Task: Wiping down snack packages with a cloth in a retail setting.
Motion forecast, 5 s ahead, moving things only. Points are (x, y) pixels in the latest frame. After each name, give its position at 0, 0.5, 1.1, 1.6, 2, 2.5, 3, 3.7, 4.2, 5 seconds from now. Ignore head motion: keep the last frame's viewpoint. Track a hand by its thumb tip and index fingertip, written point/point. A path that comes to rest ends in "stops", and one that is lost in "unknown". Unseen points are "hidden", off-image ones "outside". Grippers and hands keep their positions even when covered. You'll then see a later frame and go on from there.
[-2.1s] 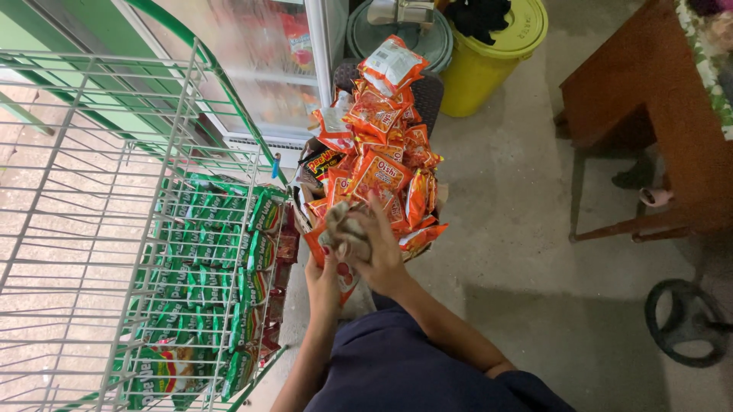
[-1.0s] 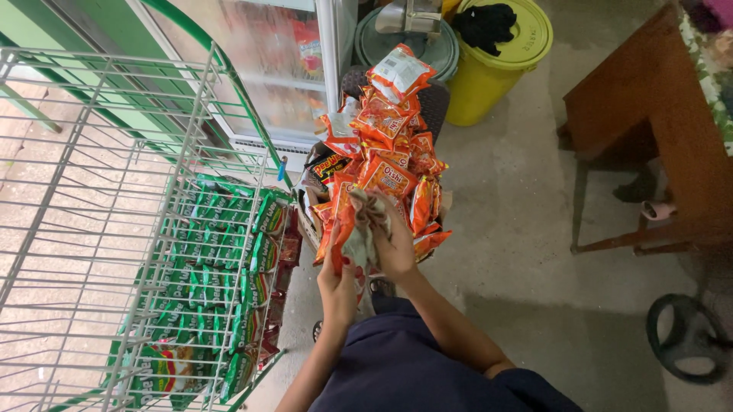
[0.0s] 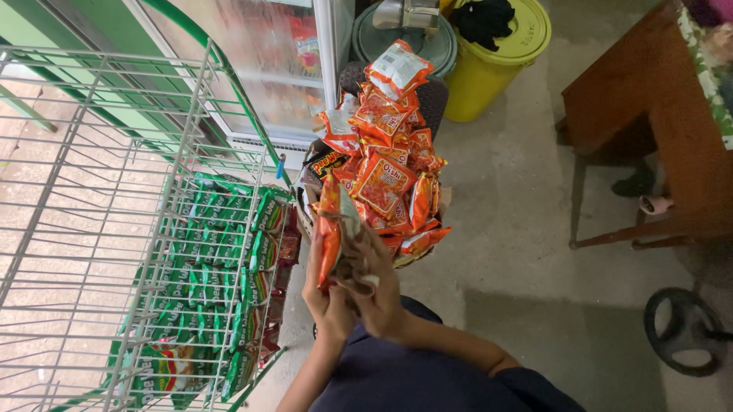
striped grey-beige cloth: (355, 254) (345, 260) (347, 249) (357, 244) (366, 235) (334, 248) (343, 244) (348, 245) (368, 232) (347, 248)
orange Oishi snack packet: (329, 232) (326, 233) (319, 239) (336, 241) (346, 245) (319, 242) (324, 240) (328, 237) (352, 241) (329, 248)
left hand: (340, 276)/(322, 235) (339, 270)/(317, 231) (340, 280)/(318, 235) (346, 272)/(333, 236) (361, 287)/(348, 246) (334, 269)/(313, 238) (344, 268)/(316, 238) (334, 258)/(310, 230) (365, 282)/(353, 243) (361, 275)/(312, 245)
right hand: (345, 282)/(352, 241) (342, 284)/(353, 244) (351, 287)/(350, 237) (365, 243)/(359, 213) (371, 228)/(363, 202) (343, 266)/(338, 232) (344, 237)/(336, 209) (339, 250)/(336, 223) (366, 222)/(360, 200) (352, 269)/(357, 226)

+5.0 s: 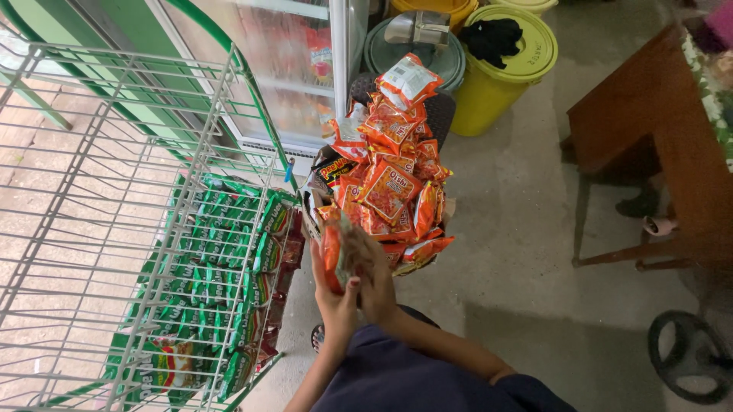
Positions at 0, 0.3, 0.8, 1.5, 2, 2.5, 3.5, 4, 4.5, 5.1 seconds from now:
striped grey-beige cloth: (348, 250) (361, 242) (377, 261) (388, 281) (357, 253) (360, 251) (373, 247) (342, 280) (373, 254) (377, 245)
orange Oishi snack packet: (331, 250) (345, 246) (351, 243) (318, 250) (331, 273) (340, 273) (355, 282) (338, 254) (350, 283) (366, 296)
left hand: (361, 277)/(314, 245) (349, 291)/(338, 247) (333, 259)/(339, 239) (270, 246)/(308, 231) (308, 253)/(348, 247) (338, 273)/(346, 240) (356, 280)/(349, 239) (340, 273)/(338, 258) (353, 279)/(343, 235) (365, 289)/(367, 263)
right hand: (352, 270)/(359, 229) (368, 239)/(367, 212) (382, 260)/(377, 245) (355, 270)/(348, 251) (348, 296)/(350, 233) (355, 285)/(354, 235) (371, 258)/(368, 227) (342, 311)/(334, 282) (373, 263)/(359, 230) (371, 250)/(369, 216)

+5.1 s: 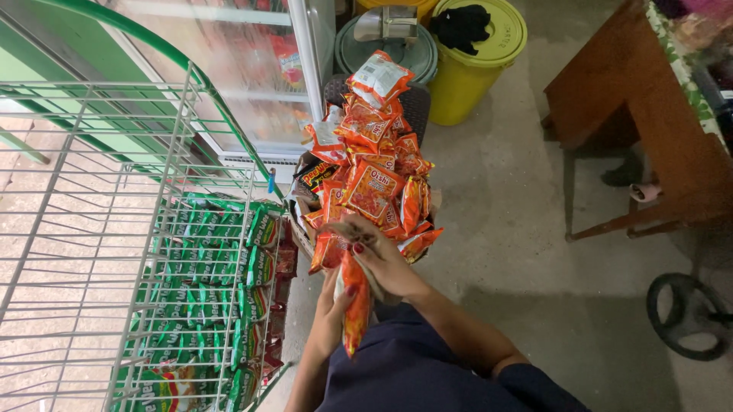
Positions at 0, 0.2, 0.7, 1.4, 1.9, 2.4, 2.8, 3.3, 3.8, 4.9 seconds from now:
striped grey-beige cloth: (357, 246) (388, 270) (392, 249) (334, 257) (342, 245) (382, 265) (397, 279) (382, 293) (369, 289) (332, 273)
orange Oishi snack packet: (354, 298) (350, 305) (355, 272) (333, 271) (336, 261) (356, 273) (339, 274) (351, 279) (345, 271) (313, 264)
left hand: (351, 291)/(352, 265) (337, 289)/(364, 280) (357, 324)/(329, 254) (345, 287)/(333, 266) (357, 284)/(327, 250) (360, 297)/(347, 267) (313, 279)/(310, 267) (324, 257)/(298, 233) (302, 270)/(321, 238) (309, 279)/(297, 240)
right hand: (352, 251)/(347, 218) (367, 261)/(359, 251) (387, 223)/(385, 216) (336, 280)/(340, 237) (350, 277)/(348, 235) (370, 231)/(361, 220) (385, 234)/(374, 231) (363, 236)/(349, 238) (355, 234)/(347, 227) (337, 273)/(324, 241)

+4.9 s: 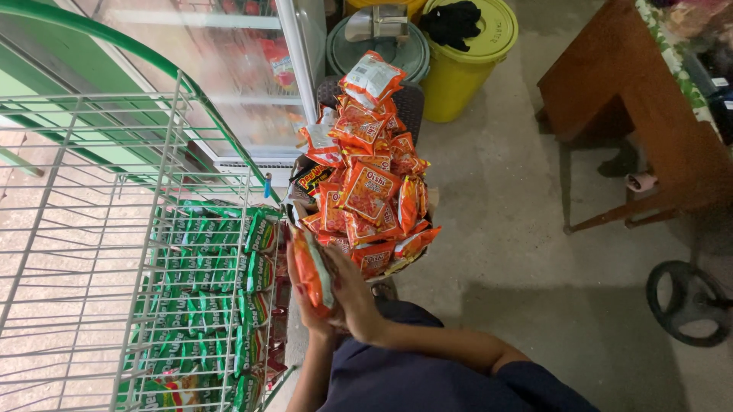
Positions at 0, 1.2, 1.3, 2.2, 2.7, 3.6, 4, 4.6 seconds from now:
striped grey-beige cloth: (330, 280) (348, 286) (368, 291) (339, 256) (344, 233) (388, 192) (395, 177) (380, 178)
orange Oishi snack packet: (312, 271) (326, 246) (337, 251) (315, 261) (344, 266) (329, 282) (305, 291) (296, 297)
left hand: (308, 287)/(295, 248) (306, 261)/(275, 241) (292, 265)/(258, 248) (350, 281)/(320, 260) (363, 289)/(332, 257) (331, 294)/(317, 275) (305, 304)/(295, 291) (297, 307)/(291, 297)
right hand: (335, 280)/(322, 248) (338, 279)/(342, 242) (361, 266)/(364, 236) (313, 317)/(288, 279) (346, 221)/(335, 203) (400, 146)/(384, 153) (354, 161)/(353, 163) (342, 203)/(335, 185)

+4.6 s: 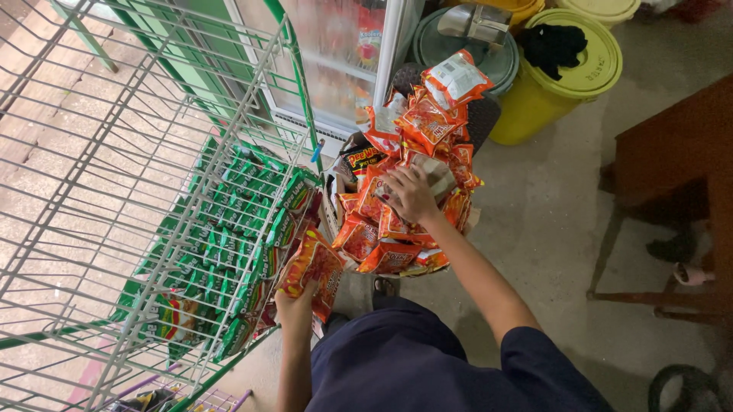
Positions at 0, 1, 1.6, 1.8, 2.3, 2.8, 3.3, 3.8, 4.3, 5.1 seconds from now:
striped grey-beige cloth: (426, 180) (410, 189) stops
orange Oishi snack packet: (313, 272) (324, 252) (308, 273) (302, 282) (293, 296) (263, 331) (231, 361) (219, 401) (232, 395) outside
left hand: (312, 282)/(307, 271) (323, 267)/(295, 253) (270, 288)/(270, 270) (260, 301)/(267, 284) (240, 325)/(259, 327) outside/(205, 332) outside/(176, 375) outside (251, 402)/(199, 397) outside
right hand: (382, 193)/(379, 173) (368, 220)/(347, 217) (326, 271)/(323, 247) (319, 280)/(319, 253) (308, 271)/(304, 255) (280, 307)/(265, 274) (240, 269)/(229, 287) (209, 349)/(216, 348) outside outside/(193, 390)

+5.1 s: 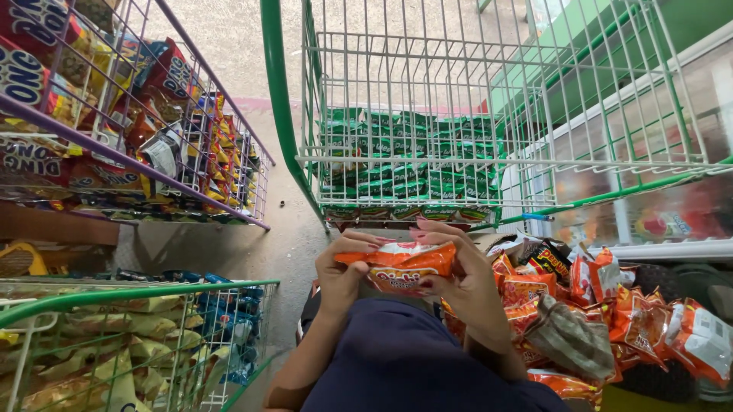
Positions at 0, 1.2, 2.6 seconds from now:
orange Oishi snack packet: (397, 265) (420, 270) (409, 253)
left hand: (365, 269)/(375, 252) (413, 274)/(412, 258) (356, 217)/(378, 212)
right hand: (415, 280)/(416, 239) (436, 274)/(413, 252) (471, 247)/(444, 243)

